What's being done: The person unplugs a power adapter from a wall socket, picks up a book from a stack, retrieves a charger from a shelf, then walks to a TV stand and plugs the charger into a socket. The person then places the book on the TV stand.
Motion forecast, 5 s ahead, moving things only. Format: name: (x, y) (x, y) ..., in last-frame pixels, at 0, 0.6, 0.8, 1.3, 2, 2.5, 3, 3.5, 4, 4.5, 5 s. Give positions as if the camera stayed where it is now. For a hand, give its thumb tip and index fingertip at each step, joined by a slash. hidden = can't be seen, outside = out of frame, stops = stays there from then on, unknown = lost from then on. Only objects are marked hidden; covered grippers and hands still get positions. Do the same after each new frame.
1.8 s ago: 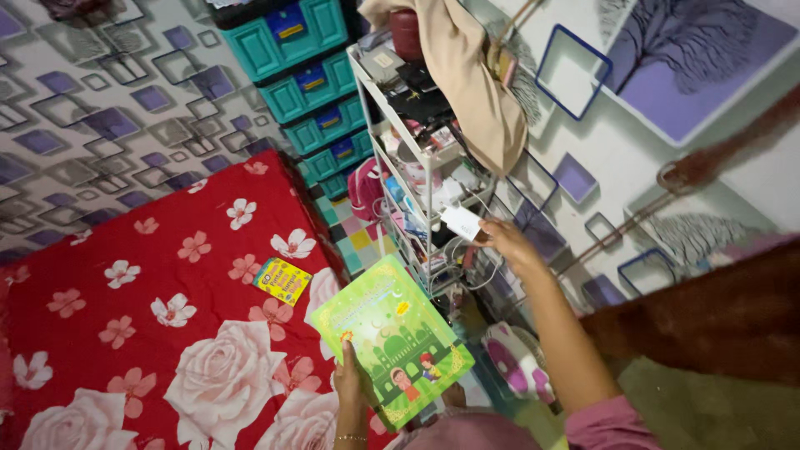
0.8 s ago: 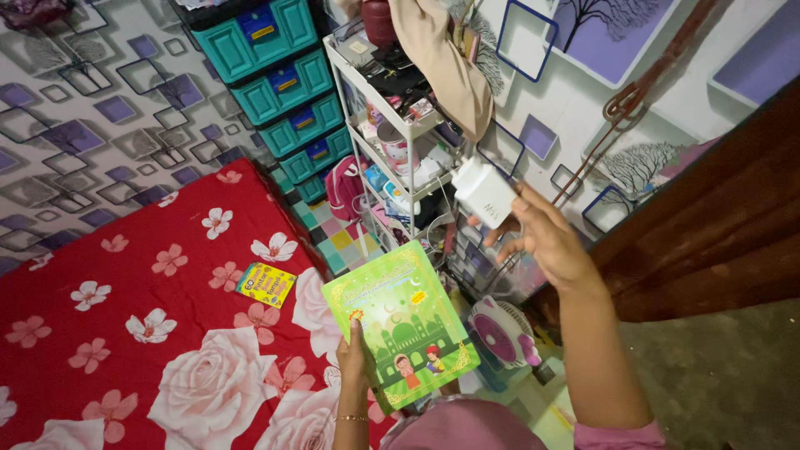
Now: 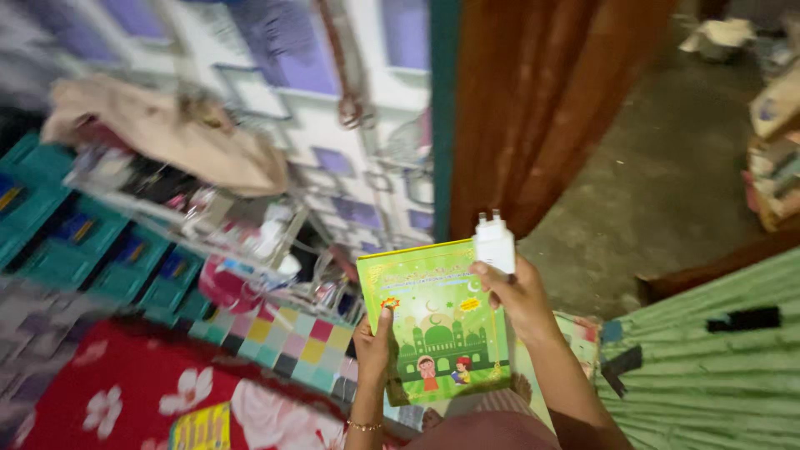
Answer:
green children's book: (435, 321) (599, 256) (644, 240) (699, 197) (737, 72) (796, 42) outside outside outside outside outside
white charger with cable: (494, 246) (765, 222) (797, 215) outside outside outside outside outside outside outside outside
left hand: (387, 311)/(395, 311) (537, 236)/(545, 238) (576, 216)/(584, 217) (632, 165)/(644, 176) (681, 52)/(692, 63) (749, 27)/(751, 33) outside outside outside outside outside
right hand: (478, 270)/(480, 259) (736, 222)/(741, 218) (772, 217)/(769, 214) outside outside outside outside outside outside outside outside

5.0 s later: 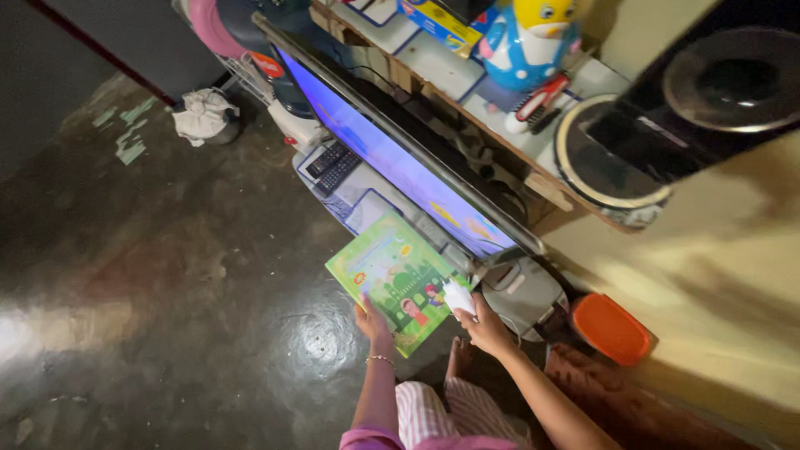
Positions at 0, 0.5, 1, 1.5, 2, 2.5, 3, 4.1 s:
green children's book: (398, 281) (398, 261) (397, 253) stops
white charger with cable: (459, 297) (436, 270) (434, 277) (444, 281) (485, 298) (550, 267) (558, 232) (574, 332)
left hand: (360, 292)/(367, 289) (360, 276)/(368, 281) (377, 271)/(355, 262) (377, 275)/(368, 262) (477, 346)/(478, 340) (471, 332)/(462, 332) (431, 328)/(425, 336) (448, 340)/(438, 342)
right hand: (459, 313)/(467, 303) (435, 281)/(443, 269) (435, 293)/(440, 285) (442, 298)/(454, 285) (489, 316)/(485, 306) (544, 273)/(541, 266) (551, 236)/(552, 230) (541, 238)/(550, 234)

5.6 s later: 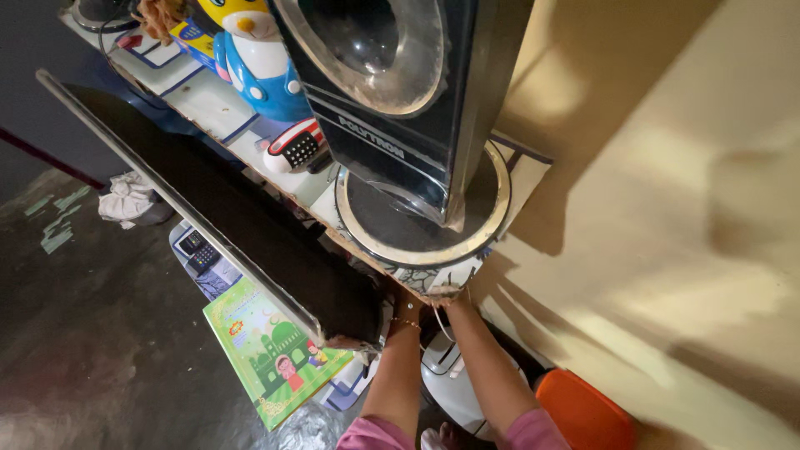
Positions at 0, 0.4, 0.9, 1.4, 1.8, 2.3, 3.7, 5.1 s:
white charger with cable: (441, 320) (429, 318) (418, 315) (421, 315) (424, 313) (426, 312) hidden (440, 304)
left hand: (418, 260)/(405, 248) (414, 249)/(403, 239) (404, 244)/(390, 236) (401, 240)/(386, 233) (403, 243)/(390, 236) (400, 235)/(386, 228) (402, 256)/(387, 249) (401, 256)/(378, 246)
right hand: (424, 263)/(432, 247) (425, 265)/(432, 250) (421, 268)/(426, 254) (421, 270)/(425, 256) (429, 267)/(433, 255) (435, 268)/(438, 256) (435, 263)/(437, 253) (444, 276)/(445, 267)

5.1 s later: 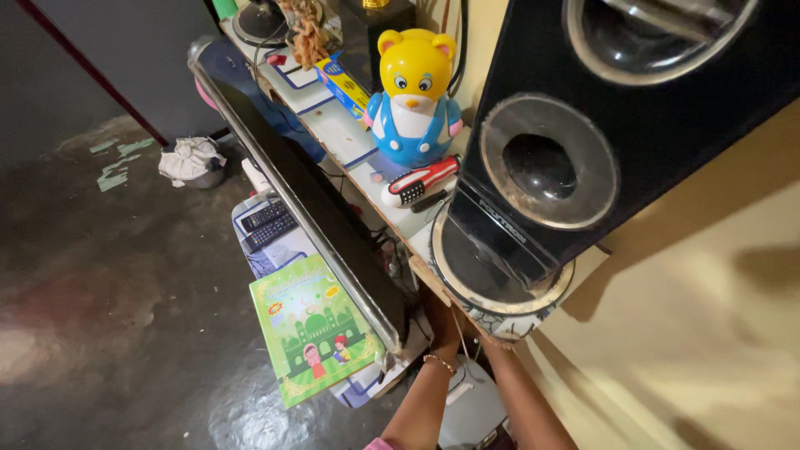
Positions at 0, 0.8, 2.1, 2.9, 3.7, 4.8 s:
green children's book: (312, 328) (312, 328) (312, 328) (298, 320) (265, 344) (174, 380)
white charger with cable: (460, 335) (456, 404) (269, 430) (229, 356) (224, 322) outside
left hand: (446, 287)/(427, 272) (455, 418)/(436, 359) outside (267, 365)/(245, 359) (213, 360)/(218, 378) (108, 384)/(162, 372)
right hand: (470, 310)/(472, 303) (460, 363)/(457, 355) (243, 334)/(234, 334) (217, 329)/(210, 320) (222, 323)/(215, 323) outside

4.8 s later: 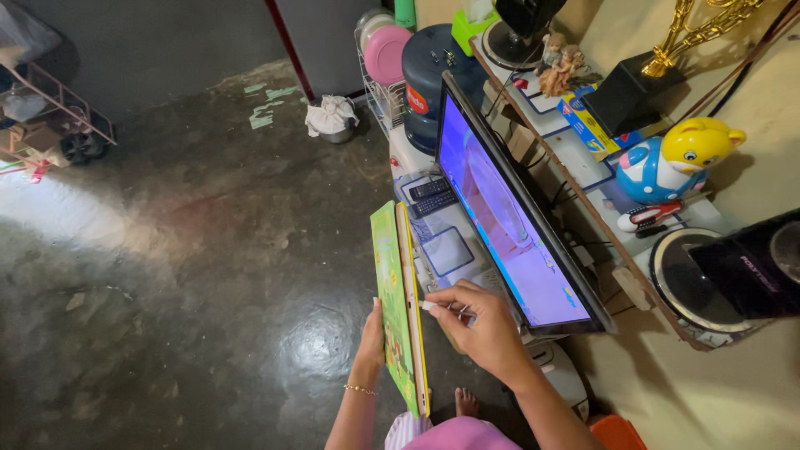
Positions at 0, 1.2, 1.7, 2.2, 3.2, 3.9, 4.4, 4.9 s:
green children's book: (400, 306) (398, 303) (400, 301) (408, 297) (417, 302) (414, 294) stops
left hand: (376, 299)/(402, 300) (359, 302)/(377, 305) (367, 299)/(386, 303) (383, 291)/(407, 292) (396, 297)/(419, 300) (394, 289)/(418, 290) stops
right hand: (431, 310)/(427, 297) (435, 305)/(437, 295) (430, 303)/(437, 276) (438, 310)/(441, 283) (431, 313)/(434, 300) (438, 320)/(443, 354) (423, 318)/(428, 322) (419, 320)/(426, 315)

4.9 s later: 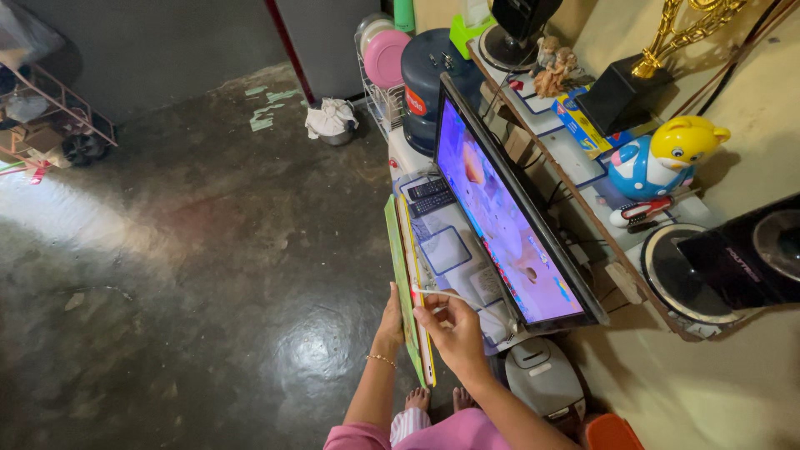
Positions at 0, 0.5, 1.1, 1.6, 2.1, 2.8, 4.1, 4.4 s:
green children's book: (410, 288) (406, 284) (418, 301) (426, 304) (430, 300) (443, 288) (451, 274) (451, 275)
white charger with cable: (442, 294) (496, 290) stops
left hand: (391, 283)/(416, 286) (379, 294)/(401, 293) (379, 308)/(391, 314) (389, 306)/(393, 312) (396, 295)/(397, 306) (413, 273)/(407, 280) (412, 270)/(393, 261) (416, 278)/(405, 271)
right hand: (417, 311)/(423, 307) (429, 335)/(437, 301) (455, 354)/(463, 316) (461, 352)/(470, 325) (456, 349)/(468, 325) (454, 339)/(466, 328) (446, 326)/(457, 322) (446, 322)/(453, 319)

